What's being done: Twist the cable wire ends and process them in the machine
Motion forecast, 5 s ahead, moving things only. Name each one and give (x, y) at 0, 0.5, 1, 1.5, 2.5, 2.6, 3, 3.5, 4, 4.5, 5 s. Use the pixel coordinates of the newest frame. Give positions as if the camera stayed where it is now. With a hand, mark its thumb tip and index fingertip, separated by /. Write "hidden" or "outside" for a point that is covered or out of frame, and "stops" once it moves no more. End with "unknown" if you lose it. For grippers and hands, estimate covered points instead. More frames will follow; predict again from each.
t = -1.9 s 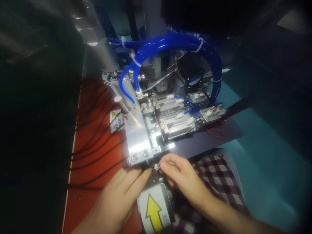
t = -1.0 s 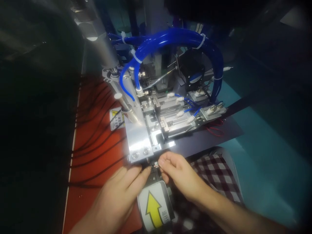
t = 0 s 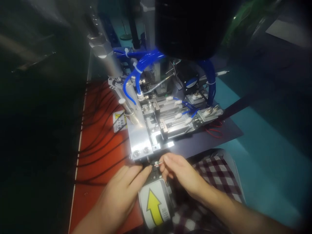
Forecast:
black cable with stripped wire ends: (86, 183) (87, 183) (86, 186) (83, 188) (83, 187) (82, 189) (81, 189) (81, 188) (83, 185) (83, 184) (77, 190)
left hand: (134, 179)/(153, 166) (134, 180)/(156, 166) (132, 180)/(155, 165) (134, 179)/(155, 166) (118, 186)/(139, 174) (119, 187)/(139, 174) (120, 186)/(139, 174) (120, 186)/(138, 175) (119, 185)/(137, 173) (119, 186)/(137, 174) (120, 186)/(134, 175)
right hand: (161, 155)/(162, 168) (156, 159)/(162, 169) (158, 160)/(161, 168) (157, 162)/(162, 171) (170, 168)/(158, 165) (171, 171)/(157, 168) (168, 171)/(159, 170) (157, 159)/(162, 167) (159, 161)/(164, 172) (157, 160)/(163, 170) (157, 159)/(162, 169)

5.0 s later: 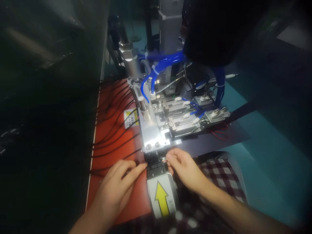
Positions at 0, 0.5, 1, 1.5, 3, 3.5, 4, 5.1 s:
black cable with stripped wire ends: (97, 174) (78, 183) (78, 186) (76, 186) (82, 163) (91, 178) stops
black cable with stripped wire ends: hidden hidden hidden hidden hidden outside outside (85, 213)
left hand: (131, 175)/(144, 167) (119, 184)/(128, 181) (108, 190)/(128, 175) (105, 191)/(121, 181) (121, 169)/(121, 158) outside outside (158, 216)/(164, 191)

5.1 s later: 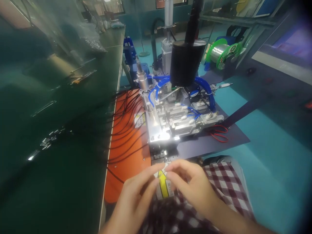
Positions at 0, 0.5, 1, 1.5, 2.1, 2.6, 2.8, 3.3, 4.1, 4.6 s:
black cable with stripped wire ends: (112, 173) (115, 167) (117, 164) stops
left hand: (158, 183)/(163, 168) (159, 176)/(161, 172) (164, 164)/(161, 169) (162, 166)/(162, 167) (162, 166)/(161, 170) (161, 163)/(159, 168) (161, 164)/(160, 166) (160, 165)/(159, 168) (162, 169)/(160, 173) (160, 163)/(157, 170)
right hand: (167, 174)/(166, 176) (163, 170)/(168, 180) (169, 167)/(168, 173) (165, 163)/(166, 168) (167, 163)/(165, 165) (172, 169)/(164, 166) (167, 163)/(165, 164) (166, 164)/(165, 165) (164, 162)/(163, 168) (162, 165)/(163, 169)

